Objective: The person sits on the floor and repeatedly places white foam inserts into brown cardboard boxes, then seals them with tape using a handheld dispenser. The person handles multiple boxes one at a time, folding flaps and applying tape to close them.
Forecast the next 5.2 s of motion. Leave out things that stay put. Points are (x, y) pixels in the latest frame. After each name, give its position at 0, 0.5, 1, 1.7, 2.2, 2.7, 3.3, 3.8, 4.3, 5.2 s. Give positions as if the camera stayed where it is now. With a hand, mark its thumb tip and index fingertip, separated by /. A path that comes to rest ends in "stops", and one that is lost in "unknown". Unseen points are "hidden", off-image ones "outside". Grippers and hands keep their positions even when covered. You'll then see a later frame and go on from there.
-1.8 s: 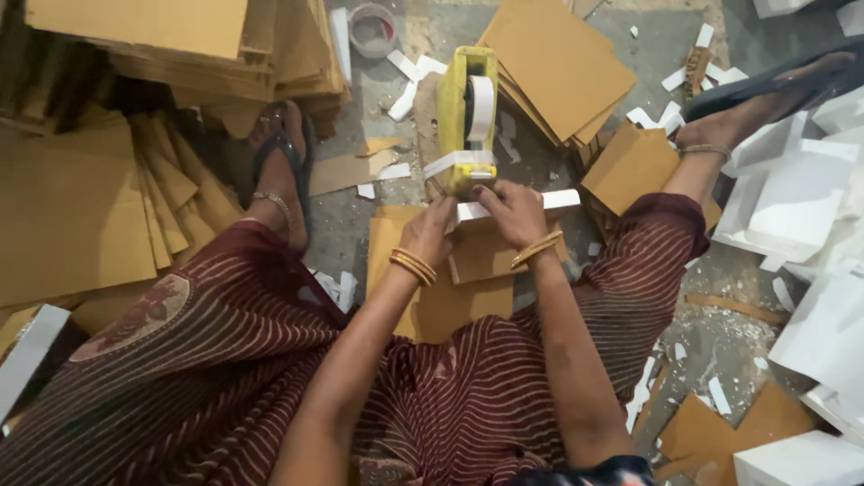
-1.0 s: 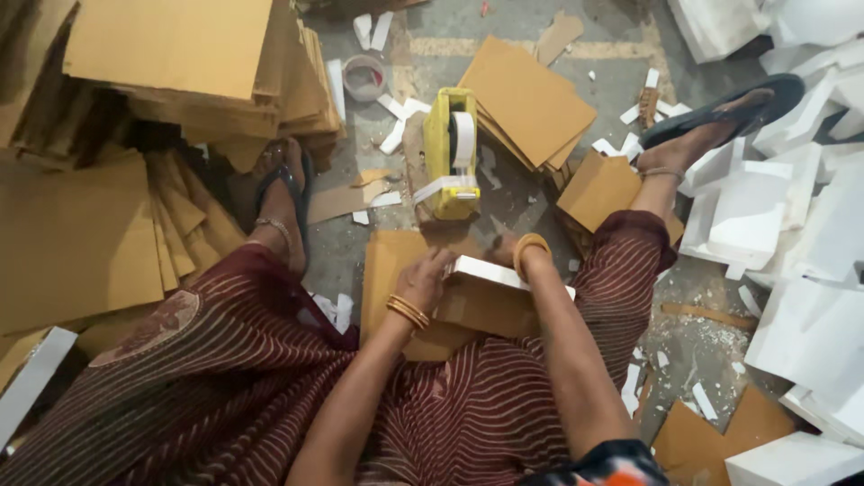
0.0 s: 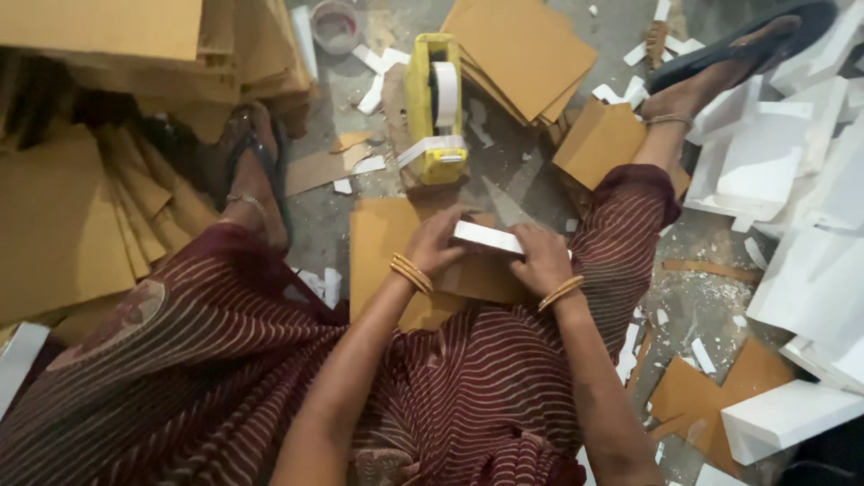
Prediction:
white foam corner piece with taped brown cardboard: (491, 259) (544, 189) hidden hidden hidden hidden hidden hidden hidden hidden
white L-shaped foam insert: (809, 289) (809, 289) (809, 289) (809, 289) (791, 279) (531, 245) (450, 277) (536, 281) (545, 277) (439, 273)
larger creased brown cardboard sheet: (412, 267) (412, 267) (412, 267) (412, 267) (412, 267) (412, 267) (444, 235) (438, 259) (439, 250) (451, 231)
left hand: (465, 251)/(473, 210) (431, 222)/(419, 199) (410, 242)/(388, 195) (400, 249)/(376, 224) (414, 260)/(412, 232) (409, 208)/(392, 184) (409, 214)/(407, 186) (466, 254)/(440, 219) (392, 235)/(388, 199) (443, 263)/(434, 236)
right hand: (514, 260)/(509, 232) (569, 220)/(585, 206) (443, 255)/(421, 192) (805, 342)/outside (774, 303)/(808, 323) (612, 277)/(615, 240) (513, 288)/(496, 258) (618, 312)/(606, 275) (627, 304)/(624, 269) (488, 259)/(490, 213)

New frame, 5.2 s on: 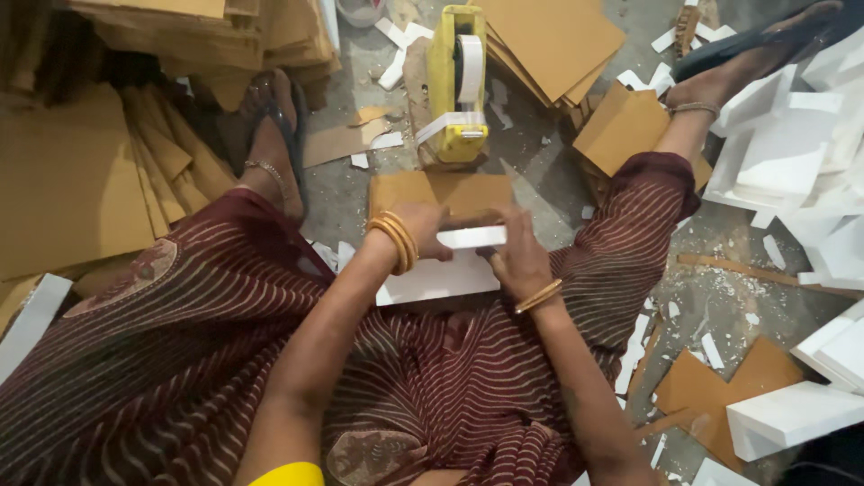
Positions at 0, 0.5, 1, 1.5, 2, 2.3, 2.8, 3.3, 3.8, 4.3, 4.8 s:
white L-shaped foam insert: (443, 263) (440, 228) (439, 222) (444, 223) (448, 224) (447, 226) (440, 223) (445, 228) (444, 225) (450, 220) (400, 249)
smaller creased brown cardboard sheet: (553, 38) (553, 38) (553, 38) (547, 21) (539, 21) (545, 19) (543, 19) (545, 21) (555, 25) (533, 89) (455, 232)
left hand: (447, 253)/(438, 225) (450, 221)/(448, 190) (445, 211)/(443, 191) (458, 221)/(447, 194) (449, 211)/(449, 191) (452, 214)/(447, 197) (449, 212)/(441, 189) (447, 216)/(440, 201) (450, 215)/(445, 190) (459, 213)/(448, 195) (455, 198)/(455, 187)
right hand: (493, 250)/(496, 203) (471, 225)/(504, 183) (479, 220)/(495, 186) (548, 84)/(582, 33) (541, 83)/(579, 10) (560, 64)/outside (551, 75)/(545, 52) (548, 65)/(549, 34) (569, 50)/(563, 30) (555, 175)/(542, 131) (467, 266)/(454, 240)

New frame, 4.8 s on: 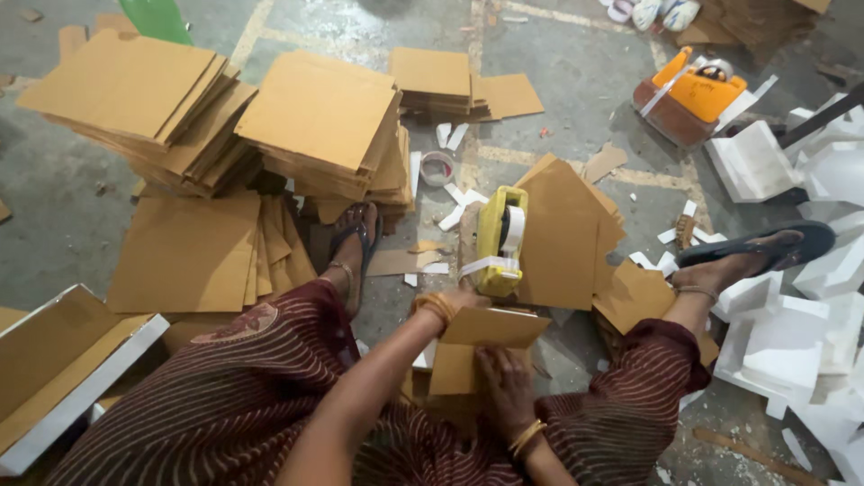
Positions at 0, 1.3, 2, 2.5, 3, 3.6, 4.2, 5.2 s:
white L-shaped foam insert: (427, 354) (484, 327) (488, 315) (486, 312) (490, 318) (460, 315) (466, 312) (471, 304)
left hand: (485, 317)/(487, 307) (467, 337)/(465, 313) (466, 331)/(434, 286) (454, 326)/(432, 294) (455, 324)/(451, 301) (481, 323)/(476, 303) (474, 315)/(477, 306) (482, 319)/(482, 301)
right hand: (488, 380)/(481, 352) (508, 345)/(519, 326) (505, 334)/(519, 318) (509, 339)/(528, 314) (498, 332)/(517, 325) (476, 332)/(503, 313) (520, 261)/(517, 270) (507, 332)/(505, 333)

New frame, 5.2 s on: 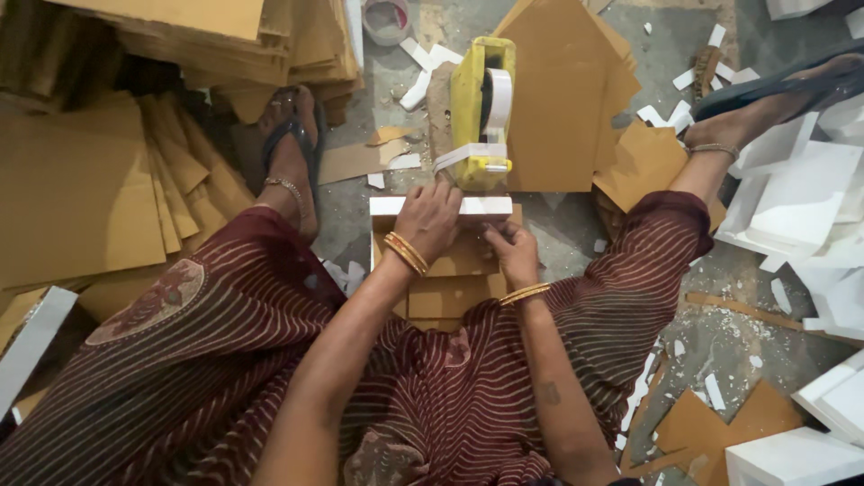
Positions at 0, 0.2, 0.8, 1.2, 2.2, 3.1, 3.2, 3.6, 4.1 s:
white L-shaped foam insert: (441, 208) (441, 206) (441, 209) (439, 212) (492, 225) (517, 217) (517, 211) (513, 210) (520, 224)
smaller creased brown cardboard sheet: (450, 247) (449, 247) (445, 248) (446, 250) (475, 262) (503, 250) (504, 248) (502, 246) (503, 258)
left hand: (457, 222)/(454, 202) (452, 219)/(453, 201) (446, 220)/(452, 203) (445, 225)/(457, 204) (422, 220)/(442, 195) (456, 217)/(462, 189) (455, 224)/(462, 197) (476, 227)/(459, 196) (447, 233)/(456, 193)
right hand: (487, 229)/(485, 230) (488, 230)/(487, 231) (511, 218)/(516, 201) (494, 200)/(485, 198) (539, 257)/(536, 222) (474, 237)/(469, 233) (476, 238)/(471, 232) (468, 244)/(466, 235) (491, 199)/(490, 197)

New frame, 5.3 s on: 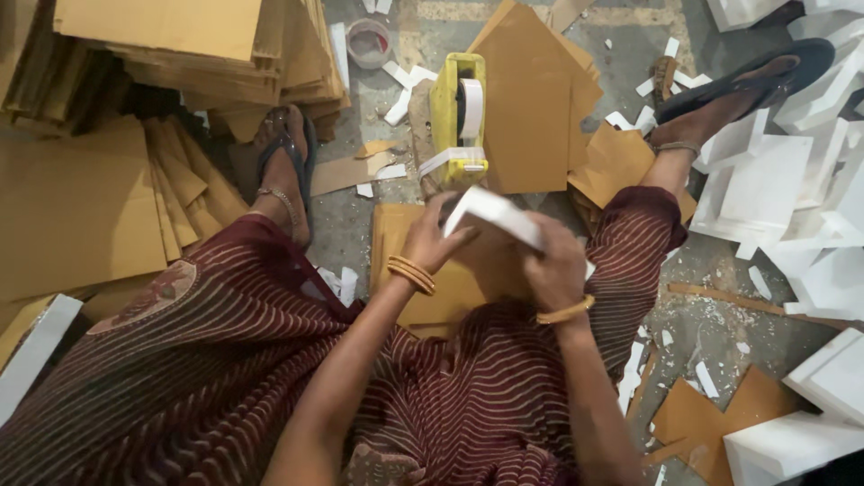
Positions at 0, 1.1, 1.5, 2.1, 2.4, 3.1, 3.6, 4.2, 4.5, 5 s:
white L-shaped foam insert: (497, 217) (416, 214) (418, 210) (421, 215) (423, 219) (442, 230) (487, 228) (486, 229) (483, 213) (501, 208)
smaller creased brown cardboard sheet: (497, 265) (427, 248) (428, 244) (427, 246) (429, 249) (435, 263) (472, 262) (474, 261) (476, 245) (489, 243)
left hand: (474, 232)/(454, 191) (434, 218)/(438, 201) (449, 225)/(441, 202) (442, 218)/(447, 204) (441, 221)/(452, 198) (460, 237)/(469, 224) (422, 211)/(423, 203) (427, 227)/(435, 198) (433, 222)/(429, 197) (444, 216)/(441, 191)
right hand: (530, 246)/(529, 218) (483, 150)/(475, 154) (478, 243)/(473, 244) (476, 232)/(486, 215) (480, 198)/(471, 197) (494, 220)/(500, 204) (553, 252)/(528, 214) (526, 202)/(514, 192) (478, 148)/(472, 150) (466, 230)/(461, 225)

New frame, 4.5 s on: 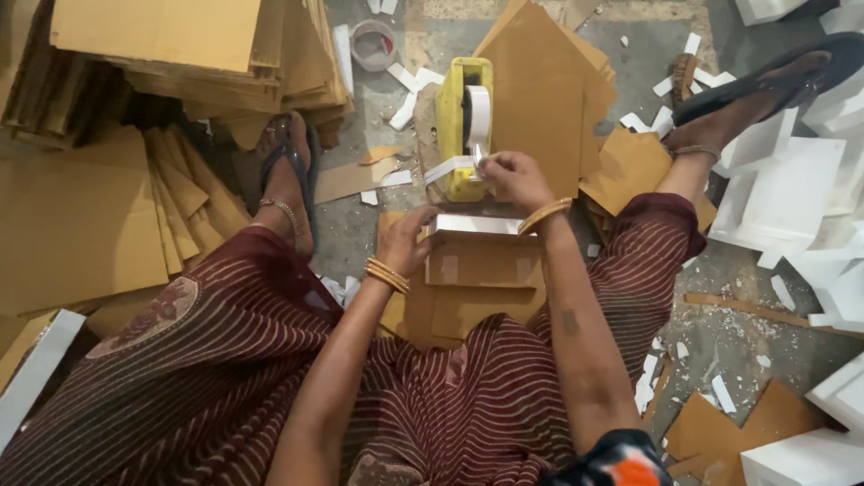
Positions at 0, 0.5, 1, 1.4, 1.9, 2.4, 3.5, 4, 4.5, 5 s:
white L-shaped foam insert: (491, 227) (510, 222) (509, 210) (512, 221) (514, 245) (515, 247) (516, 246) (511, 249) (530, 279) (521, 275)
smaller creased brown cardboard sheet: (483, 259) (497, 258) (505, 248) (496, 259) (499, 276) (498, 277) (499, 277) (502, 279) (511, 302) (508, 301)
left hand: (440, 236)/(435, 210) (451, 229)/(448, 203) (474, 226)/(454, 206) (453, 235)/(455, 196) (464, 252)/(454, 222) (466, 259)/(463, 233) (464, 257)/(456, 226) (465, 261)/(462, 235) (474, 274)/(478, 258) (479, 276)/(479, 255)
right hand: (486, 161)/(480, 162) (474, 243)/(468, 237) (467, 248)/(462, 240) (507, 235)/(501, 203) (513, 245)/(502, 218) (500, 209)/(495, 209) (479, 232)/(489, 226) (487, 233)/(488, 223) (524, 213)/(525, 216) (492, 242)/(491, 246)

